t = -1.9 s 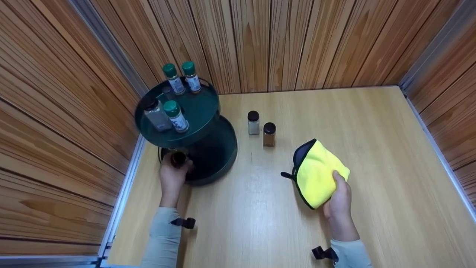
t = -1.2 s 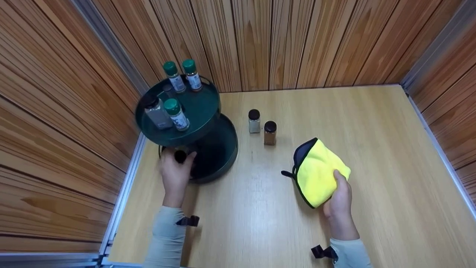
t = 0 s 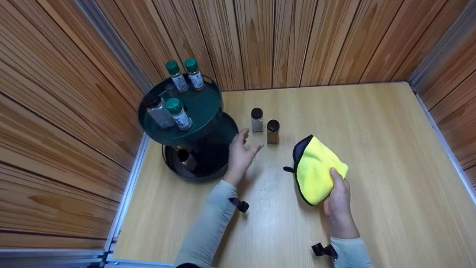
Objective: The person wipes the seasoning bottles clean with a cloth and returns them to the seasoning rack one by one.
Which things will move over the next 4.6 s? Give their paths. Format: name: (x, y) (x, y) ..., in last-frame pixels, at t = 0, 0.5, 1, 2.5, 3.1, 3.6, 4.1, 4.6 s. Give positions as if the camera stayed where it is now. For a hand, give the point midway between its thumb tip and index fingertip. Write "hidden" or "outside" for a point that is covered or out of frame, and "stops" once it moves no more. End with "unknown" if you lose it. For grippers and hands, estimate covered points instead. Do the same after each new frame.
yellow cloth with dark trim: (317, 170) (317, 169) (315, 169) (325, 166) (322, 165) (307, 161) (278, 160) (274, 167)
black-capped jar of orange-brown seasoning: (273, 132) (273, 132) (273, 132) (274, 152) (275, 175) (275, 174) hidden hidden
left hand: (258, 137) (271, 131) (276, 130) (278, 154) (280, 176) stops
right hand: (332, 167) (332, 167) (331, 167) (340, 165) (334, 163) (314, 160) (277, 168) (285, 176)

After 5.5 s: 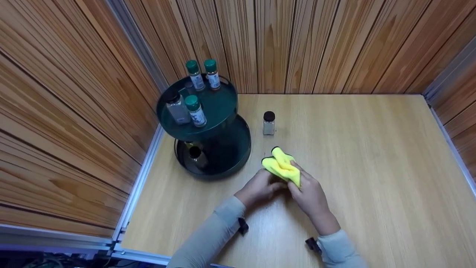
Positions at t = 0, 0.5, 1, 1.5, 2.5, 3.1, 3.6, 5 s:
yellow cloth with dark trim: (281, 165) (282, 175) (297, 174) (299, 166) (303, 167) (304, 171) (321, 167) (297, 164)
right hand: (294, 174) (291, 184) (306, 176) (309, 170) (316, 168) (314, 170) (335, 166) (309, 167)

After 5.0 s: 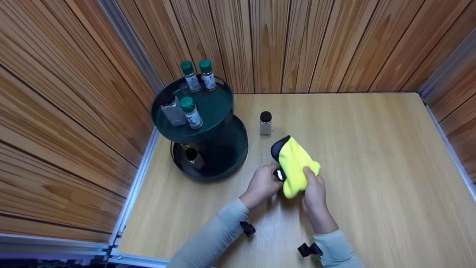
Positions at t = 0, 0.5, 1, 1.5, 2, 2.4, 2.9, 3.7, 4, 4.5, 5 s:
yellow cloth with dark trim: (295, 165) (301, 173) (322, 162) (295, 171) (296, 169) (297, 171) (297, 172) (312, 167) (314, 167) (308, 164) (293, 171)
right hand: (306, 167) (316, 172) (335, 162) (302, 174) (306, 172) (307, 174) (310, 173) (325, 167) (325, 166) (317, 167) (298, 175)

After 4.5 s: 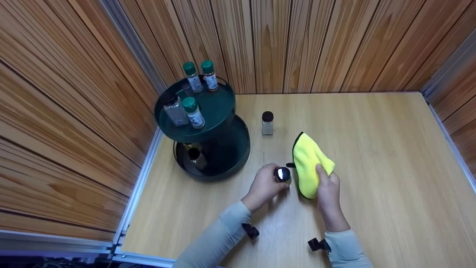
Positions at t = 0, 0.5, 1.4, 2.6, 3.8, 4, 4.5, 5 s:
yellow cloth with dark trim: (309, 164) (295, 171) (296, 167) (315, 166) (295, 171) (298, 166) (296, 167) (296, 171)
right hand: (319, 166) (300, 175) (306, 171) (328, 167) (302, 174) (307, 168) (304, 171) (303, 174)

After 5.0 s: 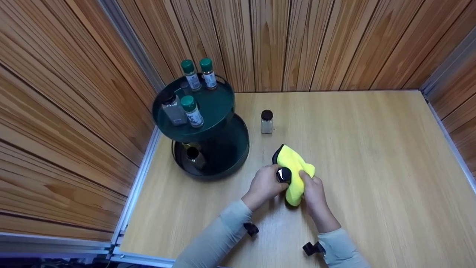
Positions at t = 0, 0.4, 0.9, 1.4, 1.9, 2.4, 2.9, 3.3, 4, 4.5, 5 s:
yellow cloth with dark trim: (295, 170) (296, 170) (296, 173) (302, 170) (300, 174) (298, 176) (303, 169) (299, 176) (304, 171) (304, 176) (314, 169)
black-capped jar of orange-brown seasoning: (283, 176) (283, 176) (283, 177) (278, 170) (285, 167) (280, 162) (281, 165) (282, 163) (286, 172) (279, 167) (253, 160)
left hand: (288, 179) (289, 180) (288, 180) (287, 173) (294, 168) (289, 164) (291, 166) (291, 165) (296, 173) (288, 169) (259, 160)
right hand: (302, 173) (304, 174) (304, 173) (311, 171) (308, 169) (309, 172) (317, 167) (310, 172) (317, 170) (321, 172) (332, 167)

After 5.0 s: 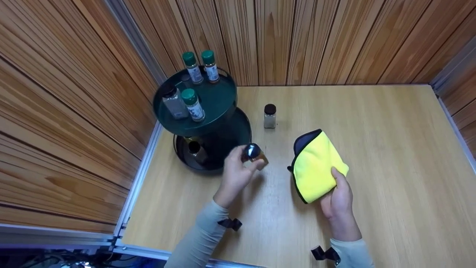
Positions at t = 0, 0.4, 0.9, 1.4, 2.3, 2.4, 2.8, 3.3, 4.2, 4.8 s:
yellow cloth with dark trim: (318, 165) (329, 165) (331, 165) stops
black-capped jar of orange-brown seasoning: (255, 156) (226, 147) (219, 148) (217, 150) stops
left hand: (261, 155) (232, 146) (225, 148) (222, 148) (222, 137) (226, 133) (248, 123) (269, 116) (275, 113) (277, 118)
right hand: (336, 163) (347, 165) (350, 164) stops

